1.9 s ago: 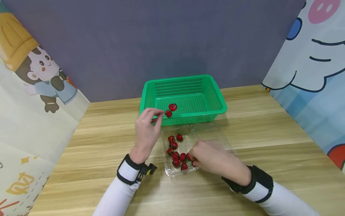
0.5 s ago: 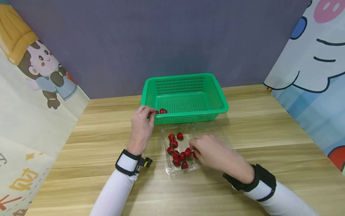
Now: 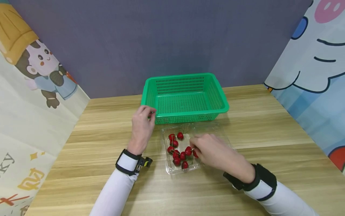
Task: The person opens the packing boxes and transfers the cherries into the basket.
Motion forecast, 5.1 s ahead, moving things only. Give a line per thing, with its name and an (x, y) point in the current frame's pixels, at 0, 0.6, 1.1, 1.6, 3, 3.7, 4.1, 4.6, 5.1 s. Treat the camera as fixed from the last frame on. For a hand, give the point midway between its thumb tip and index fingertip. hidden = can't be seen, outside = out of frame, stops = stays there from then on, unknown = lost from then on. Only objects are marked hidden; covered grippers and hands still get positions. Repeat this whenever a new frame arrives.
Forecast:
pair of red cherries: (191, 152) (191, 149) (192, 140) (196, 125) (209, 106) (209, 108) stops
pair of red cherries: (180, 155) (180, 155) (180, 155) (180, 155) (180, 155) (179, 151) (181, 146) (182, 144) (184, 136)
left hand: (156, 112) (159, 113) (174, 127) (180, 149) (176, 152) (179, 148) (181, 144) (180, 141) (179, 133)
right hand: (197, 151) (196, 147) (198, 138) (204, 123) (220, 105) (216, 108) (217, 109) (215, 109) (207, 117)

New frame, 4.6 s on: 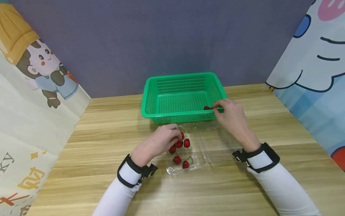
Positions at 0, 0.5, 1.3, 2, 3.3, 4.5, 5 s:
pair of red cherries: (183, 143) (185, 135) (178, 116) (166, 110) hidden hidden hidden
pair of red cherries: (181, 162) (181, 162) (181, 162) (181, 162) (183, 162) (185, 148) (188, 137)
left hand: (181, 140) (180, 133) (170, 115) (158, 110) (160, 113) (174, 125) (179, 139)
right hand: (216, 109) (208, 117) (192, 158) (188, 170) (189, 168) (191, 151) (195, 139)

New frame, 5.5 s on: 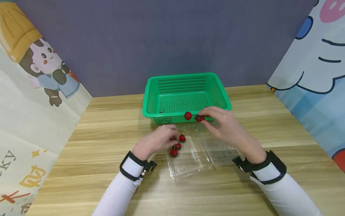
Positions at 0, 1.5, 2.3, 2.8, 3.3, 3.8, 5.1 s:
pair of red cherries: (194, 117) (206, 108) stops
pair of red cherries: (176, 150) (175, 149) (176, 147) (176, 140) (177, 131) (175, 119) (157, 106)
left hand: (179, 144) (180, 143) (182, 142) (180, 134) (179, 125) (174, 114) (153, 101)
right hand: (201, 119) (219, 106) (216, 108) (204, 121) (195, 133) (188, 132) (184, 135)

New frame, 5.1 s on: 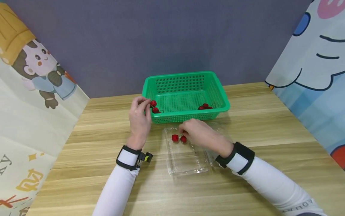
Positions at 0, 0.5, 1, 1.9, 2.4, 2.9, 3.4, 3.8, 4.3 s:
pair of red cherries: (179, 139) (180, 137) (183, 127) (189, 106) (201, 100) (206, 107) stops
left hand: (150, 102) (152, 106) (153, 106) (159, 108) (159, 109) (159, 110) (159, 111) (160, 113) (149, 114)

